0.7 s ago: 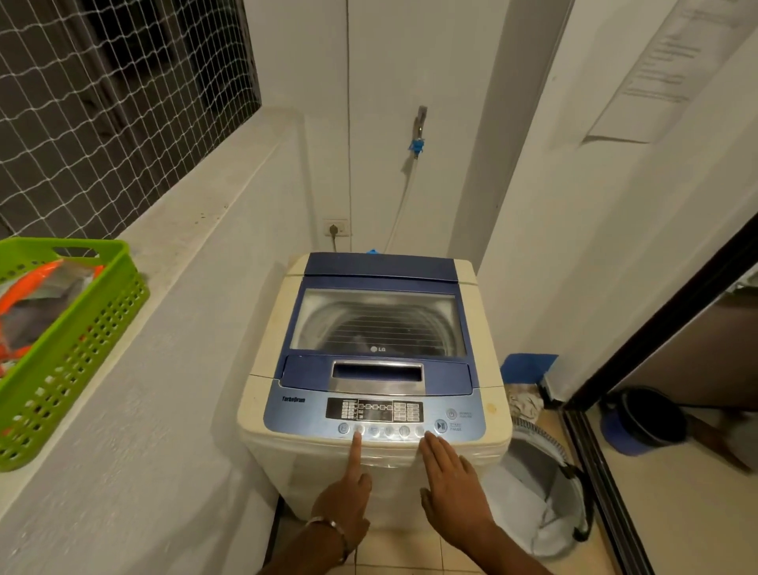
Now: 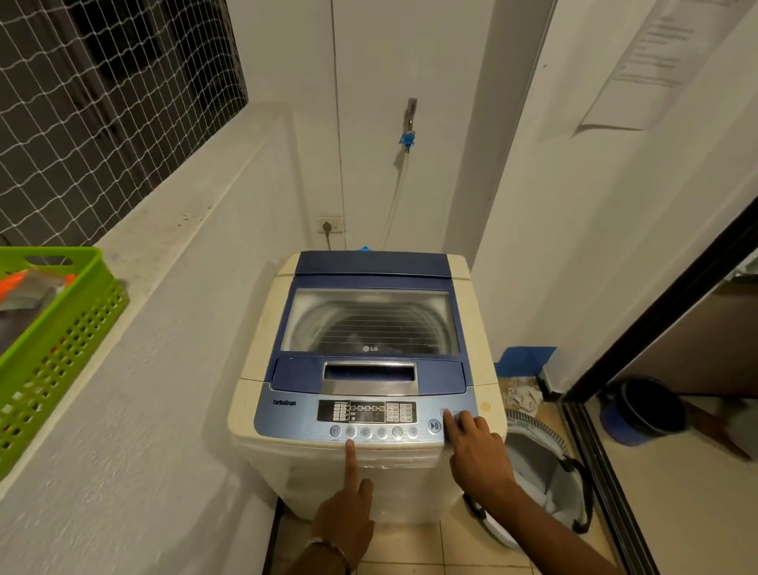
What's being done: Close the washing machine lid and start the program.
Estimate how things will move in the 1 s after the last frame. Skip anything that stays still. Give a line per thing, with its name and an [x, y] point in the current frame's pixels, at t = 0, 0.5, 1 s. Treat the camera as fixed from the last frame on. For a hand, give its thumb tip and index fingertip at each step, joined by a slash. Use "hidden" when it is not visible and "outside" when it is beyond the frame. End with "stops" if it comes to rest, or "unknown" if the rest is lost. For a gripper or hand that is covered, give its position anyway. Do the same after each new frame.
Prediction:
left hand: [369, 515]/[372, 494] [373, 512]/[359, 449] [367, 521]/[368, 504]

